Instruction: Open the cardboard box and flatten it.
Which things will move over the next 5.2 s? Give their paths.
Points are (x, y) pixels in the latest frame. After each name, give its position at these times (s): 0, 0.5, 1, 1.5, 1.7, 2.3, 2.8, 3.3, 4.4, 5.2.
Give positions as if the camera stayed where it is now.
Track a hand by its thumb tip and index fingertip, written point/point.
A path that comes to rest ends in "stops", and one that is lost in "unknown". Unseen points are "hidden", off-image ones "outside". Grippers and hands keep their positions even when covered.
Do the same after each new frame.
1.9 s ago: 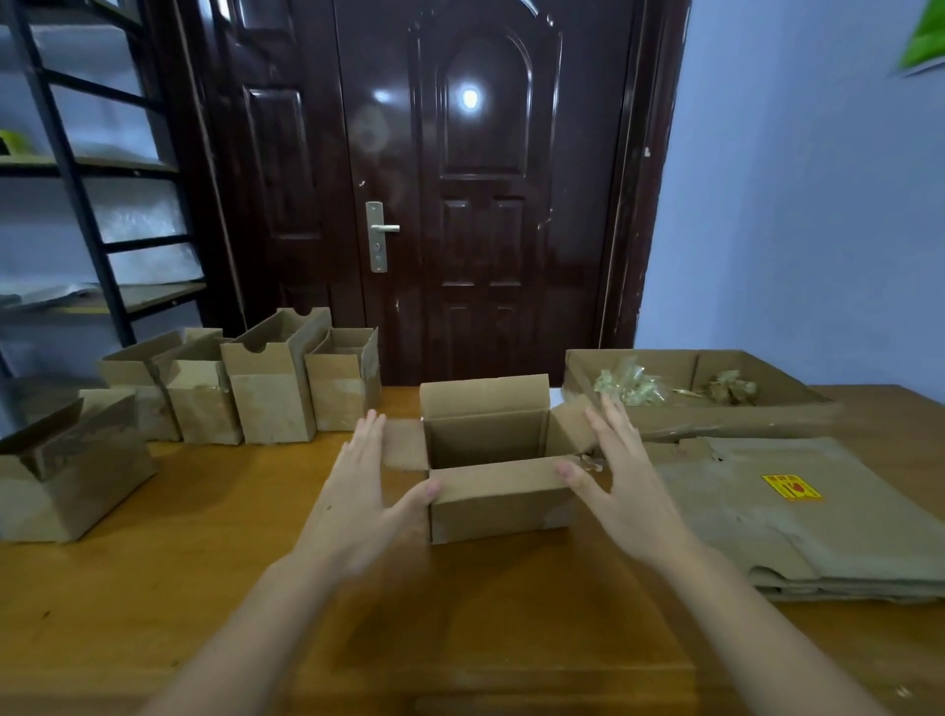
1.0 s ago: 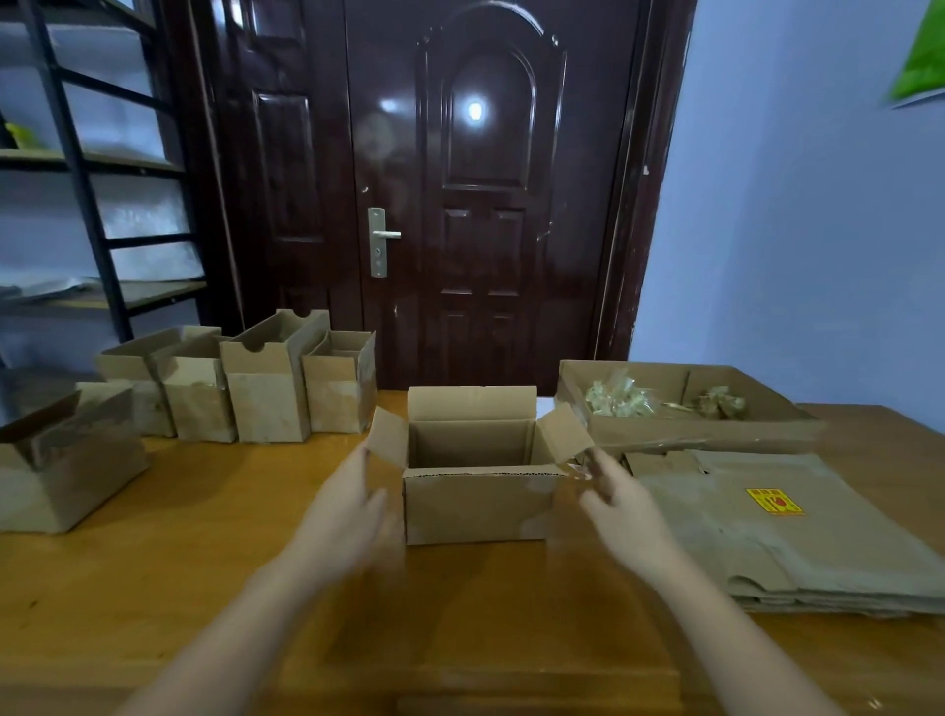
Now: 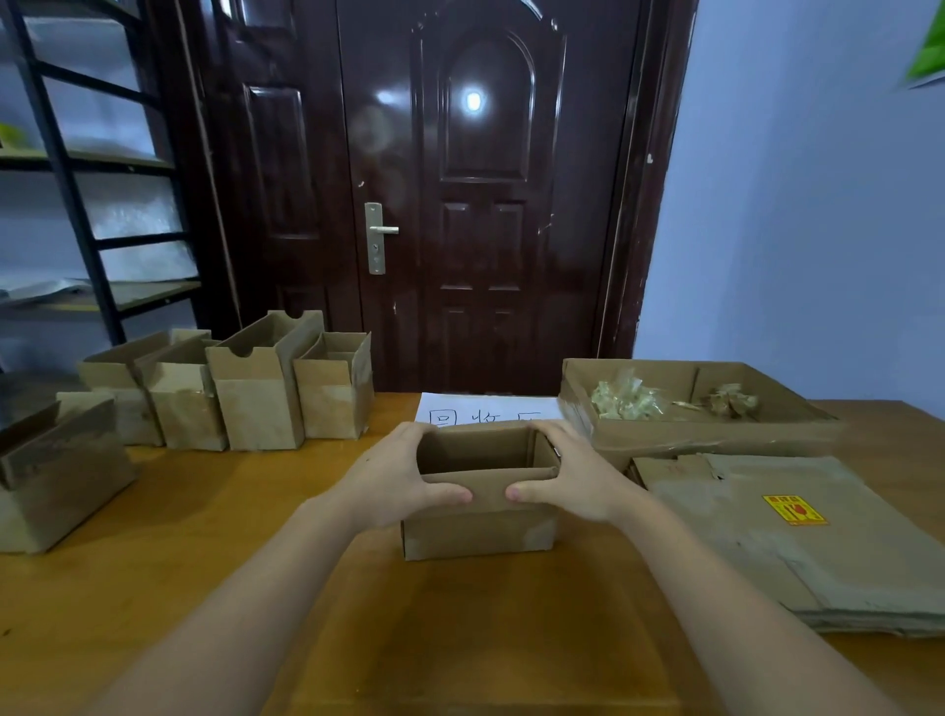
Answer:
small brown cardboard box: (480, 490) (476, 479) (482, 447) (474, 419) (486, 481) (477, 536) (493, 540) (498, 539) stops
left hand: (475, 494)/(447, 429) (405, 468)/(349, 447) (428, 506)/(395, 418) (435, 481)/(398, 382) (448, 487)/(424, 408) (431, 572)/(451, 492) (507, 605)/(491, 512) (513, 579)/(497, 512) (513, 552)/(515, 509) (517, 558)/(514, 501)
right hand: (503, 487)/(528, 415) (549, 474)/(599, 432) (533, 513)/(574, 423) (521, 440)/(568, 372) (543, 408)/(556, 390) (517, 459)/(520, 440) (503, 585)/(493, 516) (516, 567)/(500, 503) (519, 594)/(518, 492) (519, 594)/(521, 491)

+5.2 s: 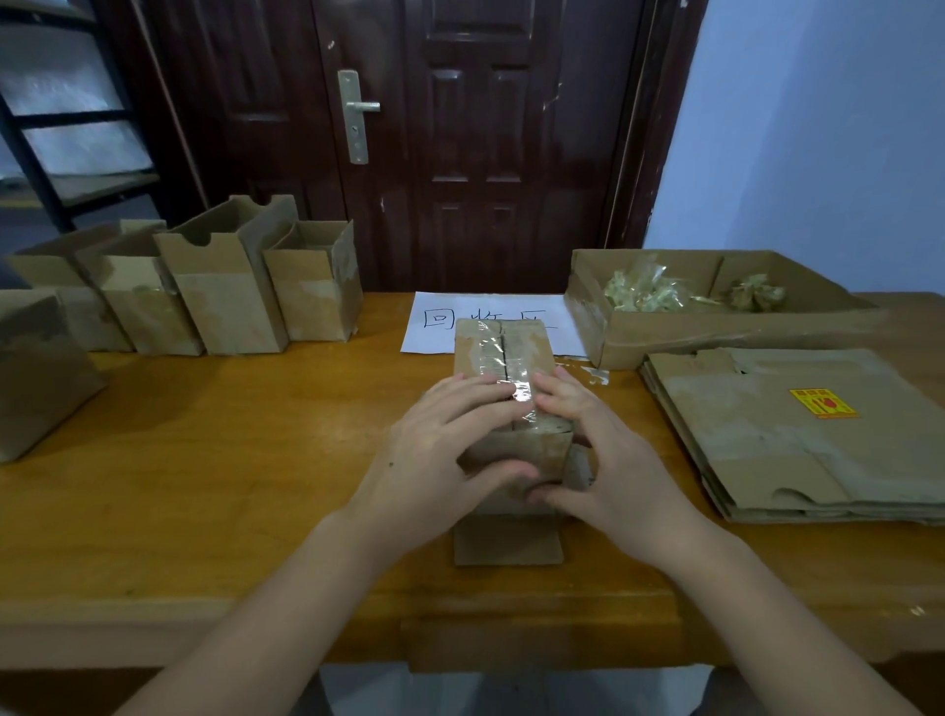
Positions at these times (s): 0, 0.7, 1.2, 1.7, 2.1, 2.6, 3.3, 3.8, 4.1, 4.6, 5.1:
left hand: (528, 458)/(524, 398) (540, 448)/(530, 409) (524, 428)/(528, 404) (515, 429)/(529, 408) (508, 439)/(514, 432) (516, 451)/(514, 419) (493, 426)/(505, 413) (493, 424)/(506, 408) (493, 405)/(505, 385) (501, 406)/(518, 385) (499, 424)/(508, 397)
right hand: (528, 493)/(532, 387) (528, 492)/(532, 390) (525, 493)/(534, 388) (525, 493)/(534, 387) (529, 485)/(532, 386) (535, 439)/(519, 418) (525, 437)/(517, 400) (533, 423)/(518, 406) (532, 407)/(518, 392) (525, 415)/(518, 388) (511, 412)/(502, 397)

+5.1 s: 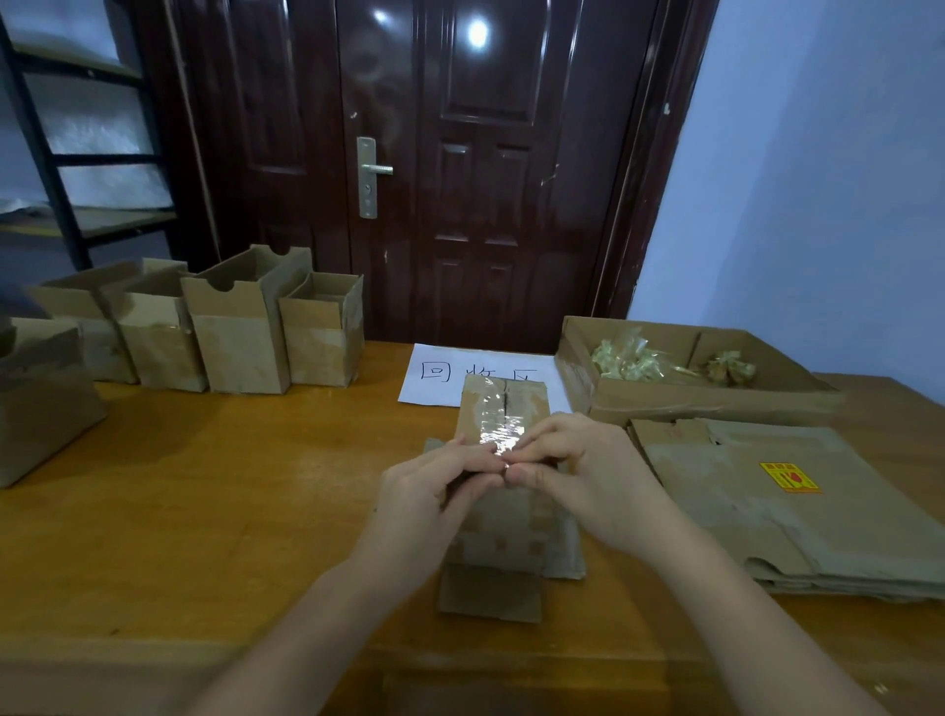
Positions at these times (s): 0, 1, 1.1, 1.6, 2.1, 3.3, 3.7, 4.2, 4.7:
small brown cardboard box: (505, 493) (509, 483) (506, 480) (495, 475) (502, 478) (502, 474) (504, 472) stops
strip of clear packing tape: (502, 431) (492, 429) (489, 432) (484, 420) (488, 422) (493, 410) (513, 401) (504, 407) (502, 407)
left hand: (494, 480)/(503, 455) (522, 499)/(476, 429) (513, 502)/(467, 435) (502, 502)/(470, 449) (502, 503)/(475, 445) (490, 467)/(470, 428) (492, 468)/(469, 414) (492, 470)/(468, 424) (495, 460)/(494, 426)
right hand: (505, 470)/(498, 455) (476, 422)/(477, 427) (467, 432)/(463, 442) (491, 401)/(496, 408) (469, 428)/(481, 448) (499, 403)/(502, 419) (530, 392)/(523, 388) (500, 403)/(501, 403) (505, 395)/(496, 413)

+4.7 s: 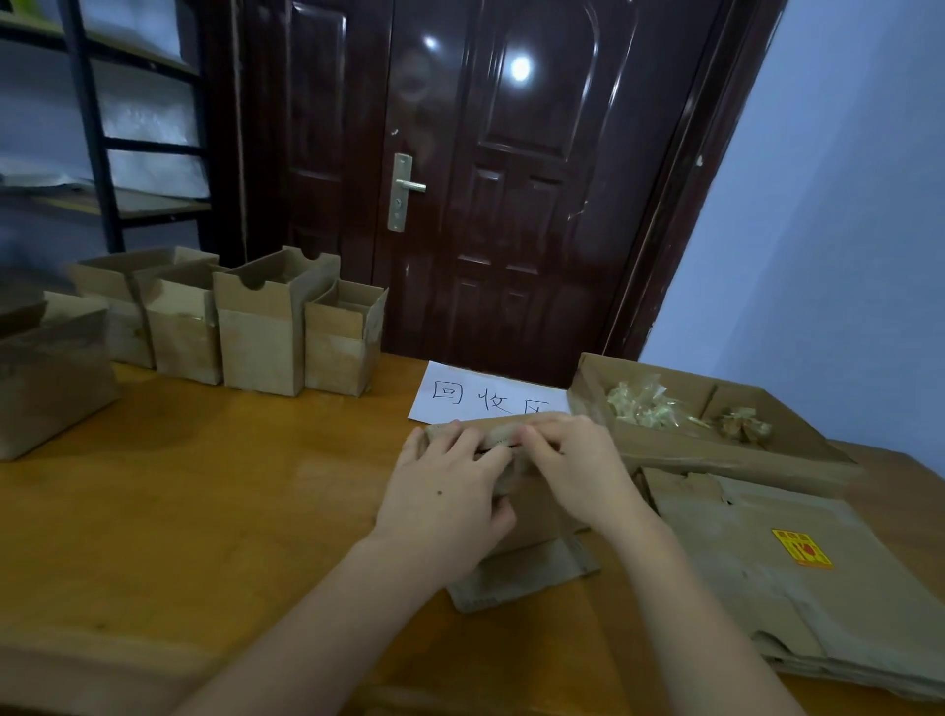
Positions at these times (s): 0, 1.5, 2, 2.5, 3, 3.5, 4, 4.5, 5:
small brown cardboard box: (517, 505) (513, 497) (516, 491) (510, 498) (494, 506) (497, 506) (495, 487) (492, 500) (494, 491)
strip of clear packing tape: (515, 438) (570, 441) (628, 398) hidden hidden hidden hidden hidden hidden
left hand: (505, 494)/(507, 459) (534, 476)/(537, 417) (536, 475)/(535, 416) (531, 484)/(538, 422) (509, 485)/(503, 416) (472, 548)/(506, 509) (496, 491)/(474, 385) (500, 504)/(487, 409) (466, 446)/(458, 403)
right hand: (522, 428)/(510, 445) (578, 442)/(571, 425) (639, 398)/(631, 400) (626, 398)/(610, 381) (505, 481)/(517, 415) (541, 529)/(519, 490) (540, 536)/(517, 493) (486, 517)/(505, 411) (487, 505)/(501, 417)

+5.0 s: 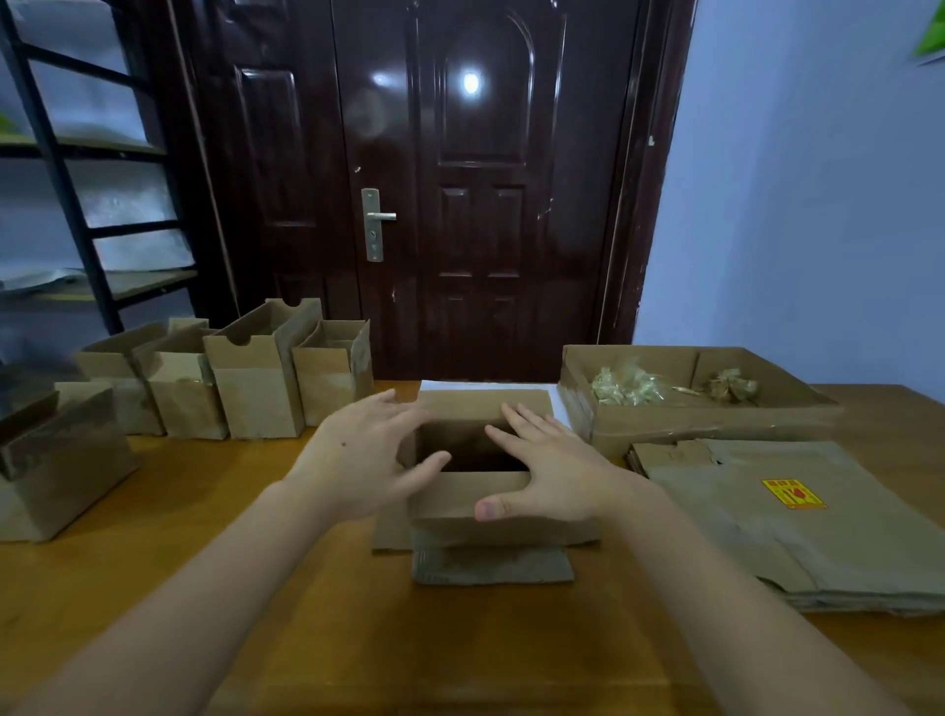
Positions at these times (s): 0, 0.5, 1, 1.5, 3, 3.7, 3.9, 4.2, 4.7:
small brown cardboard box: (484, 490) (485, 492) (491, 489) (486, 496) (483, 496) (501, 541) (501, 547) (498, 548) (494, 550)
left hand: (448, 453)/(440, 415) (473, 441)/(441, 396) (477, 442)/(444, 396) (493, 489)/(478, 426) (435, 419)/(420, 433) (473, 567)/(435, 449) (473, 556)/(457, 493) (488, 508)/(469, 490) (494, 524)/(470, 483)
right hand: (477, 503)/(485, 421) (478, 507)/(505, 481) (543, 494)/(561, 410) (534, 433)/(576, 391) (527, 446)/(559, 375) (530, 567)/(532, 466) (535, 564)/(531, 487) (483, 502)/(498, 475) (478, 503)/(493, 466)

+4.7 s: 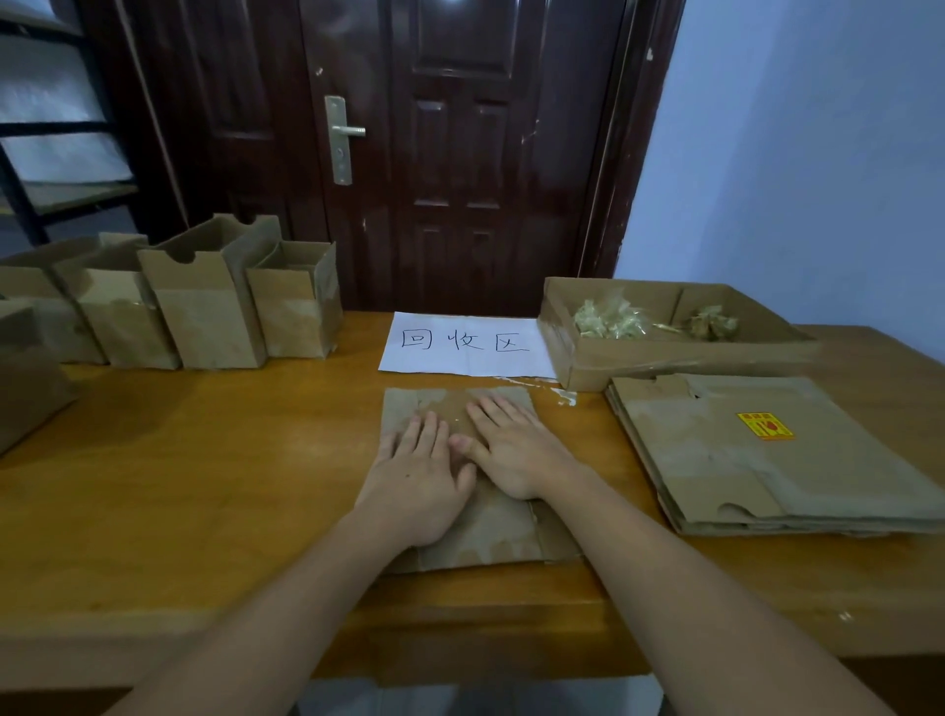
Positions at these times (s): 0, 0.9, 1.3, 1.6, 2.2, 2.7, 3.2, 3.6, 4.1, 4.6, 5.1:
small brown cardboard box: (470, 480) (444, 471) (447, 473) (453, 472) (670, 398) (743, 444) (743, 450) (765, 433) (765, 433) hidden hidden
open brown cardboard box with taped sides: (29, 372) (29, 372) (29, 372) (29, 372) (29, 372) (29, 372) (29, 372) (29, 372) (29, 372) (29, 372) (52, 405)
left hand: (470, 455)/(445, 414) (448, 459)/(392, 411) (430, 454)/(351, 417) (436, 469)/(384, 423) (645, 411)/(582, 358) (726, 441)/(673, 398) (755, 461)/(670, 402) (643, 417)/(620, 378) (278, 384)/(256, 334) outside outside
right hand: (454, 435)/(470, 398) (460, 458)/(471, 414) (467, 453)/(517, 413) (471, 461)/(513, 424) (688, 372)/(716, 345) (770, 435)/(781, 419) (760, 430)/(765, 403) (705, 396)/(693, 353) (303, 371)/(297, 327) outside (64, 379)/(8, 356)

